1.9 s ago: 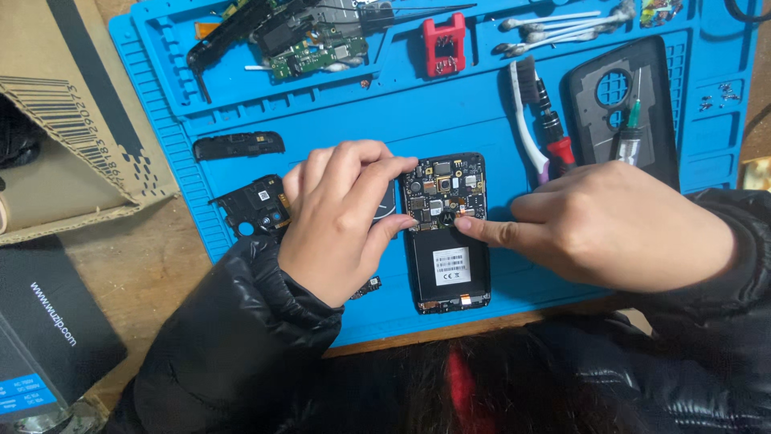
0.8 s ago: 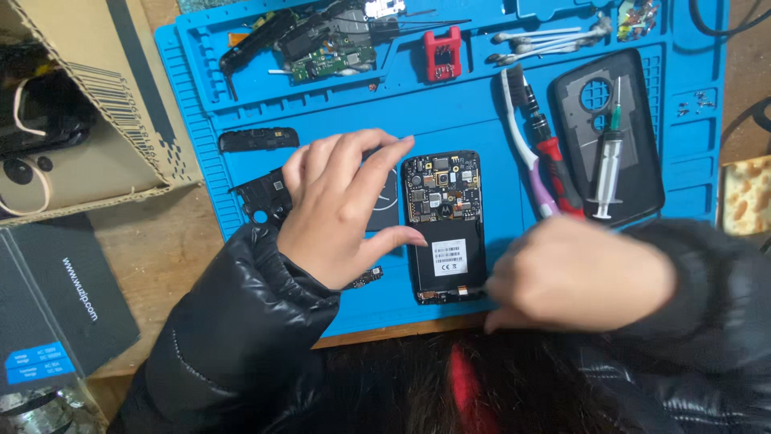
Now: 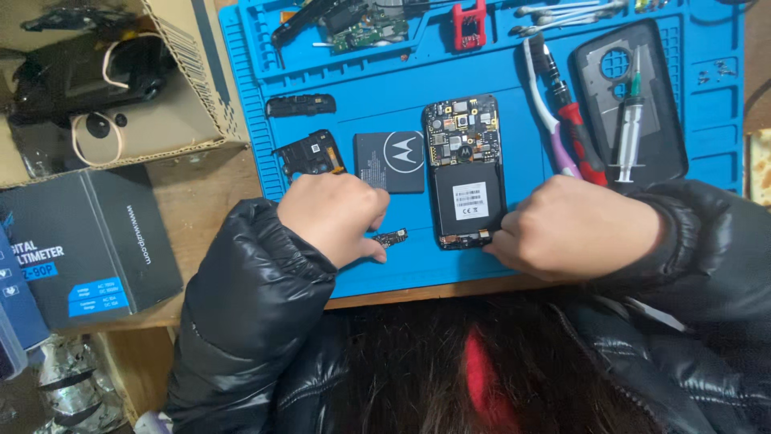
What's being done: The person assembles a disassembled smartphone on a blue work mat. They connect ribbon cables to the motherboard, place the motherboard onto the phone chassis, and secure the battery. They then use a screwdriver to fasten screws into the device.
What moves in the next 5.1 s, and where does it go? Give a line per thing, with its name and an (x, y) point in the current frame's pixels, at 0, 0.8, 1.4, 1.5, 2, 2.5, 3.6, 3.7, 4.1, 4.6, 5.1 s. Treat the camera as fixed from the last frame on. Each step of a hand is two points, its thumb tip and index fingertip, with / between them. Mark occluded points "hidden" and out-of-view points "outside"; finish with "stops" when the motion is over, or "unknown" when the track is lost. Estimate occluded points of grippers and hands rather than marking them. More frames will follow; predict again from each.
small black circuit board: (387, 239) (403, 238) (472, 229) (476, 225) (470, 223) (466, 208) stops
open smartphone chassis: (465, 172) (456, 140) (451, 138) stops
left hand: (383, 261)/(363, 227) (392, 251)/(378, 239) (468, 238)/(451, 230) (474, 237)/(455, 228) (462, 211)/(443, 206) (456, 190)/(436, 187) (458, 200)/(436, 196) (458, 203)/(436, 198) (415, 191)/(408, 211) (437, 235)/(454, 214) (437, 248)/(456, 215)
right hand: (509, 243)/(537, 249) (495, 208)/(524, 218) (521, 247)/(496, 244) (517, 224)/(505, 235) (499, 233)/(496, 224) (492, 220)/(491, 217) (492, 210)/(493, 206) (490, 206)/(490, 201) (492, 208)/(498, 204) (492, 197)/(511, 206) (502, 195)/(497, 196)

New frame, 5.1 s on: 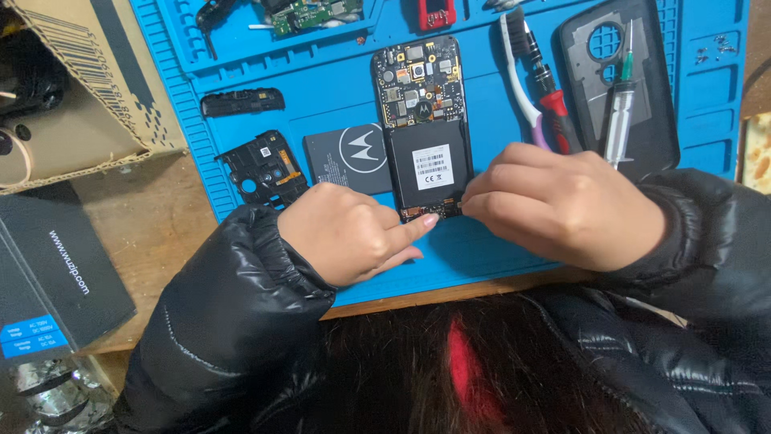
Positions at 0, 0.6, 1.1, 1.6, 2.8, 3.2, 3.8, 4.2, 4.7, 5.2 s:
left hand: (414, 255)/(433, 218) (415, 253)/(432, 218) (416, 247)/(434, 217) (422, 257)/(435, 218) (430, 249)/(434, 221) (423, 255)/(429, 219) (421, 255)/(428, 219) (424, 251)/(429, 219) stops
right hand: (482, 207)/(475, 206) (476, 213)/(489, 215) (475, 209)/(481, 209) (479, 217)/(467, 209) (499, 221)/(449, 214) (490, 235)/(448, 216) (487, 223)/(445, 209) (504, 222)/(447, 206) (518, 215)/(490, 210) (491, 240)/(466, 236)

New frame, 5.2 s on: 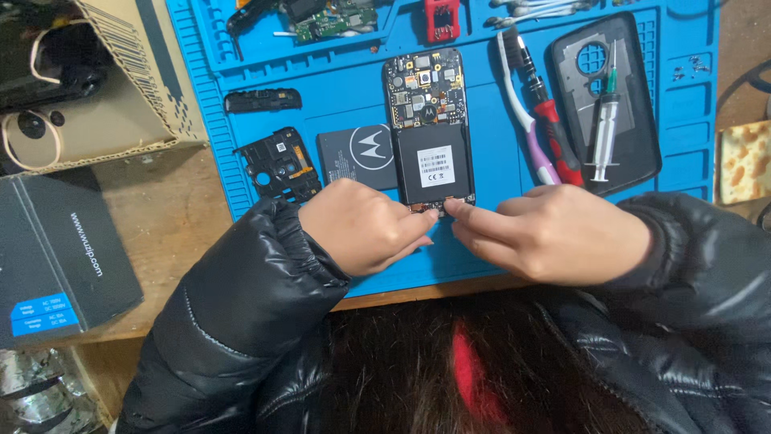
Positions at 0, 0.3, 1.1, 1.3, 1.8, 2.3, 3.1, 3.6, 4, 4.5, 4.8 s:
gray Motorola battery: (357, 159) (357, 159) (357, 159) (357, 159) (362, 157) (464, 248) (461, 233) (448, 222) (455, 209) (445, 171) (440, 184)
left hand: (426, 238)/(429, 215) (407, 208)/(382, 216) (274, 145)/(259, 101) (347, 219)/(339, 104) (368, 192)/(367, 98) (467, 286)/(494, 211) (442, 243)/(459, 227) (415, 212)/(406, 182) (354, 152)/(344, 219) (434, 220)/(432, 162) (429, 226)/(429, 182)
right hand: (488, 230)/(465, 225) (488, 272)/(480, 260) (505, 196)/(455, 198) (536, 194)/(482, 203) (555, 216)/(498, 216) (523, 269)/(489, 260) (475, 278)/(479, 271) (458, 253)/(463, 266) (476, 230)/(479, 237) (465, 188)/(477, 199) (462, 203)/(468, 210)

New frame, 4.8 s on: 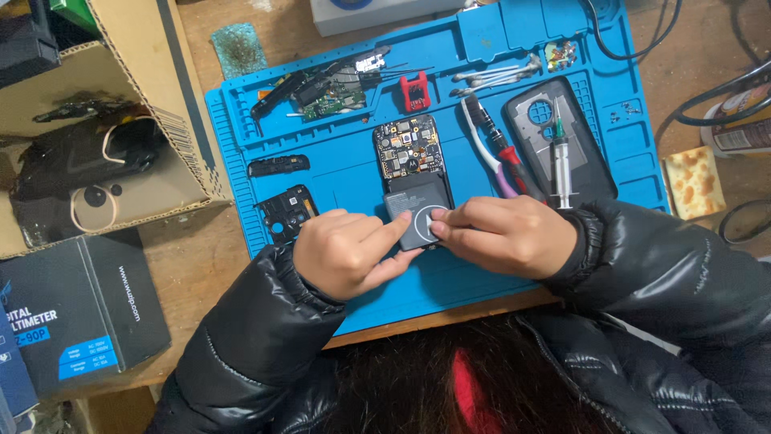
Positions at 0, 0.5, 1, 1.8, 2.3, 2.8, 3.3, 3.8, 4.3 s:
open smartphone chassis: (414, 183) (414, 183) (414, 183) (414, 183) (414, 183) (415, 186) (412, 215) (414, 221) (416, 222)
left hand: (415, 254)/(412, 218) (413, 247)/(417, 211) (411, 244)/(412, 207) (406, 235)/(405, 211) (410, 243)/(403, 195) (406, 256)/(369, 144) (405, 281)/(386, 198) (401, 307)/(411, 209) (407, 306)/(420, 213)
right hand: (439, 231)/(444, 236) (443, 227)/(451, 236) (445, 225)/(447, 230) (436, 259)/(444, 223) (455, 232)/(430, 213) (471, 204)/(450, 126) (464, 218)/(439, 178) (440, 192)/(416, 152) (448, 187)/(413, 154)

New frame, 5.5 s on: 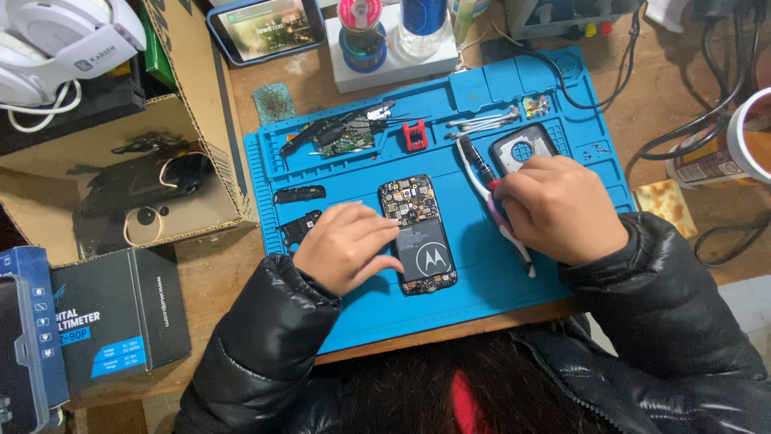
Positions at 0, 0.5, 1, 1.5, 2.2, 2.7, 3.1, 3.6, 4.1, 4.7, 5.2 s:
red and black screwdriver: (492, 183) (504, 195) (497, 196) (494, 203) (604, 147) (512, 192) (502, 203) (500, 200) (498, 214) (486, 185) (486, 185)
red magnetizer block with screws: (414, 135) (414, 135) (414, 135) (414, 135) (414, 135) (410, 135) (419, 144) (421, 147) (443, 207) (463, 245) (465, 242)
white and purple toothbrush: (492, 205) (494, 205) (486, 212) (471, 214) stops
left hand: (405, 267)/(397, 231) (411, 276)/(407, 197) (432, 284)/(425, 189) (432, 279)/(423, 188) (409, 158)/(408, 97) (410, 152)/(411, 105) (406, 145)/(417, 131) (418, 147)/(440, 131) (458, 240)/(442, 181) (454, 249)/(454, 222) (457, 245)/(459, 222)
right hand: (505, 194)/(501, 201) (544, 210)/(515, 211) (527, 231)/(501, 235) (513, 224)/(502, 233) (634, 155)/(631, 123) (500, 189)/(512, 148) (498, 203)/(492, 155) (497, 207)/(488, 157) (497, 190)/(494, 161) (507, 260)/(492, 244) (504, 260)/(487, 246)

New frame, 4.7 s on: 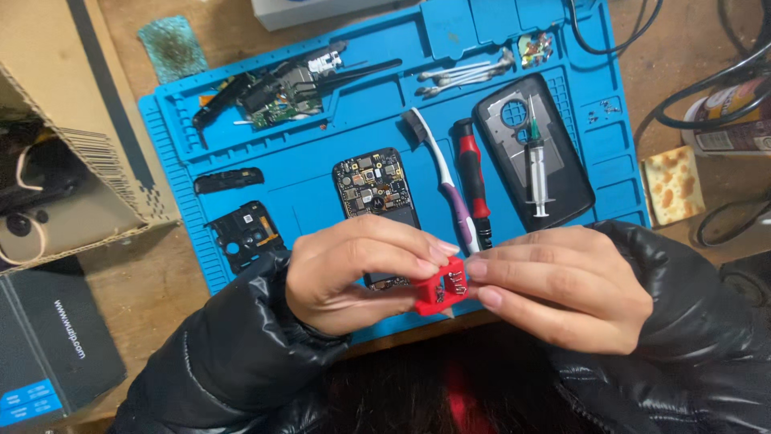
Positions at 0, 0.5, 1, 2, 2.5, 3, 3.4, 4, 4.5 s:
red magnetizer block with screws: (442, 286) (444, 278) (444, 280) (449, 301) (451, 295) (449, 293) (446, 283) stops
left hand: (430, 303)/(430, 269) (434, 293)/(437, 267) (434, 292)/(437, 266) (440, 309)/(453, 276) (445, 308)/(454, 268) (440, 309)/(453, 264) (437, 317)/(445, 241) (429, 297)/(460, 248) (433, 299)/(462, 253)

